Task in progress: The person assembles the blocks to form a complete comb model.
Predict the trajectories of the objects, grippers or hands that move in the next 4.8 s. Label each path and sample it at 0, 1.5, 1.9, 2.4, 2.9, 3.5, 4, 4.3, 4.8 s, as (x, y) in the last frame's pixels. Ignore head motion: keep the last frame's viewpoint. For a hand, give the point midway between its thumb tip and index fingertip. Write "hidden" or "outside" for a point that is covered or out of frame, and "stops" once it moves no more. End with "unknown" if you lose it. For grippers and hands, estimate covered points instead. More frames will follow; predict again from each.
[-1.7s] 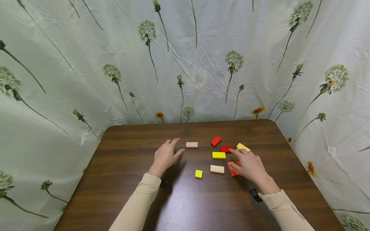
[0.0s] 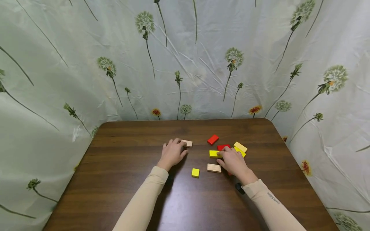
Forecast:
natural wood rectangular block: (187, 143) (181, 144) (182, 144) (181, 144) (177, 141) stops
left hand: (185, 148) (182, 149) (183, 148) (181, 146) (177, 141) stops

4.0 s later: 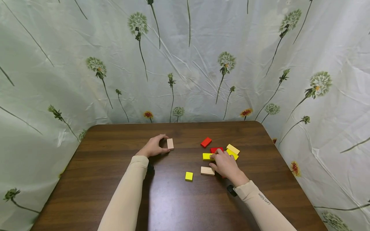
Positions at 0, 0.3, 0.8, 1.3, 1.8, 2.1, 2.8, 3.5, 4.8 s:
yellow rectangular block: (209, 157) (209, 157) (209, 157) (209, 157) (205, 157) (201, 156) (198, 157) (198, 157) (187, 156)
right hand: (209, 163) (209, 164) (210, 163) (211, 160) (207, 159) (201, 160) (199, 160) (198, 159) (187, 159)

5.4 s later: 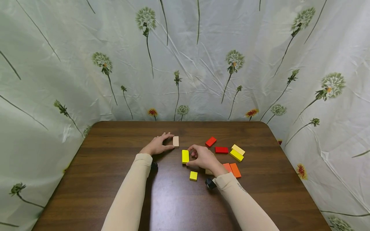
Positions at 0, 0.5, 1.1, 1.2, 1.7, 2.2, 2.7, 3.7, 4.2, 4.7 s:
yellow rectangular block: (185, 157) (182, 156) (179, 155) (179, 155) (177, 154) stops
right hand: (185, 159) (182, 159) (179, 158) (178, 157) (177, 156) stops

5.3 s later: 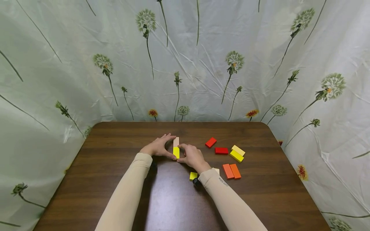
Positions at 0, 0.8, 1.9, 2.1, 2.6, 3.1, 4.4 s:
red rectangular block: (211, 142) (211, 142) (211, 142) (211, 142) (211, 142) (208, 144) (181, 163)
right hand: (175, 155) (194, 150) (211, 145) (212, 144) (212, 145) (209, 146) (182, 165)

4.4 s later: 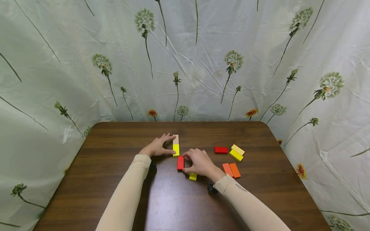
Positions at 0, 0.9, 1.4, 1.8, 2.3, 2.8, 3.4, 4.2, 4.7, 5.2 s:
right hand: (181, 165) (177, 165) (177, 164) (177, 165) (182, 167) (192, 170) (195, 174) (194, 177) stops

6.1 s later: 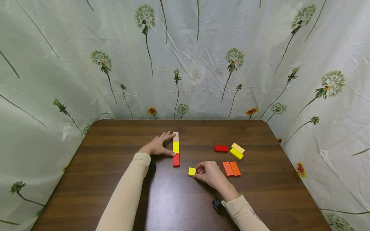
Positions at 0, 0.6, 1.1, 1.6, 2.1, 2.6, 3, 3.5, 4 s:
small yellow square block: (192, 171) (189, 171) (182, 172) (178, 171) stops
right hand: (193, 176) (190, 175) (183, 175) (179, 174) stops

